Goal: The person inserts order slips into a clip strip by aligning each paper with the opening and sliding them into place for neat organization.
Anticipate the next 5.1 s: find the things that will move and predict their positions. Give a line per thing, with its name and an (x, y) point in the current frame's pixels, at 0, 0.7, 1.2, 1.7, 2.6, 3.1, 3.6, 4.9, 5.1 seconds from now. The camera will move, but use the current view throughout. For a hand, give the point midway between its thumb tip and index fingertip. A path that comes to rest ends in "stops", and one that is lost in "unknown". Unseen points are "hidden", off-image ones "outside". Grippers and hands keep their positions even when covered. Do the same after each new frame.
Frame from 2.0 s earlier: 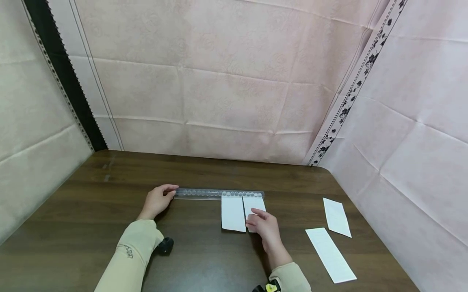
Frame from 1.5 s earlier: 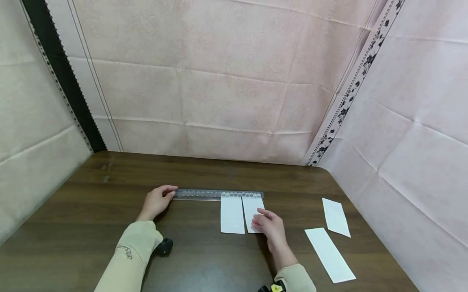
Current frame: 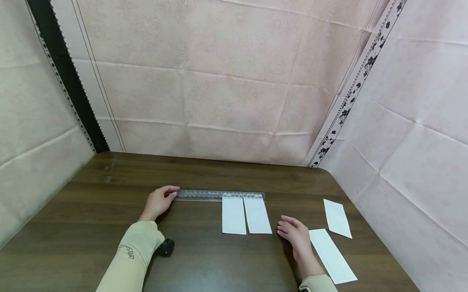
right hand: (279, 220) (287, 222) (293, 223) (300, 225) (312, 228) (320, 230) (327, 233) (331, 249) (329, 251)

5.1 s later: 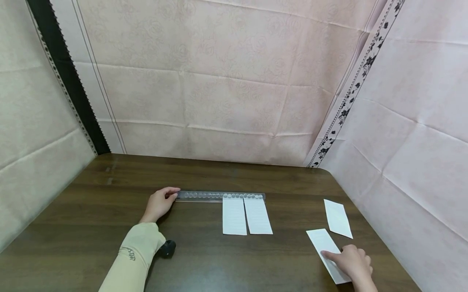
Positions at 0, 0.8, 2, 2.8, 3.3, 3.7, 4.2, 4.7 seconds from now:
white paper order slip: (331, 255) (329, 255) (318, 244) (307, 233) (300, 229) (297, 227) (294, 225) (289, 223)
right hand: (330, 251) (327, 254) (317, 244) (309, 235) (303, 231) (300, 230) (297, 228) (292, 226)

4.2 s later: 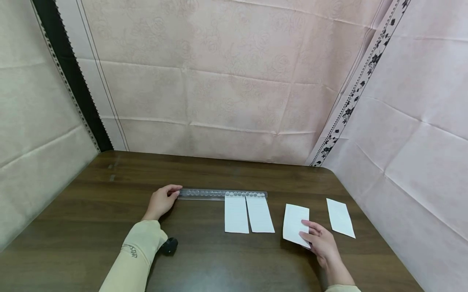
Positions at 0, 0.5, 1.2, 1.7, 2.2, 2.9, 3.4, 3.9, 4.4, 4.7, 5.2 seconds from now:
white paper order slip: (296, 225) (291, 223) (286, 221) (282, 219) (277, 218) (271, 217) (265, 216) (261, 217) (258, 216) (257, 215) (253, 213)
right hand: (299, 227) (294, 225) (289, 223) (285, 222) (280, 222) (273, 221) (267, 220) (263, 220) (260, 219) (259, 218) (255, 216)

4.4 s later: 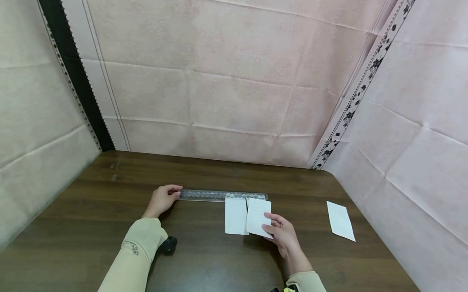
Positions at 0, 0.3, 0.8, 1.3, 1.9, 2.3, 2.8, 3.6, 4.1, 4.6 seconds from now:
white paper order slip: (259, 217) (257, 217) (254, 214) (247, 212) (241, 212) (238, 211) (232, 212) (230, 213) (227, 213) (225, 214)
right hand: (261, 221) (259, 220) (255, 218) (249, 216) (243, 215) (239, 215) (234, 215) (231, 215) (229, 216) (227, 217)

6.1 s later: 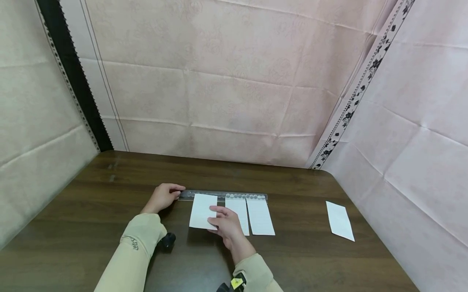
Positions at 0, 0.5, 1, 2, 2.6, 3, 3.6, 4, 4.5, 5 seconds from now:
white paper order slip: (203, 211) (197, 211) (195, 210) (189, 210) (188, 208) (189, 206) (188, 207) (189, 205) (192, 205) (194, 205)
right hand: (206, 214) (200, 214) (197, 213) (192, 213) (190, 212) (191, 211) (191, 209) (193, 211) (195, 211) (198, 212)

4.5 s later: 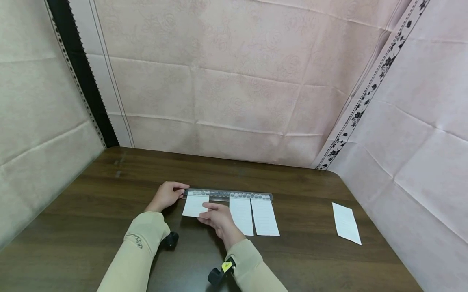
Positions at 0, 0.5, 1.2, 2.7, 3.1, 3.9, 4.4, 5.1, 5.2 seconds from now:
white paper order slip: (196, 204) (198, 204) (202, 204) (211, 206) (214, 206) (216, 207) (215, 212) stops
right hand: (199, 210) (202, 210) (206, 210) (215, 212) (218, 211) (220, 211) (227, 208) (238, 208) (240, 208)

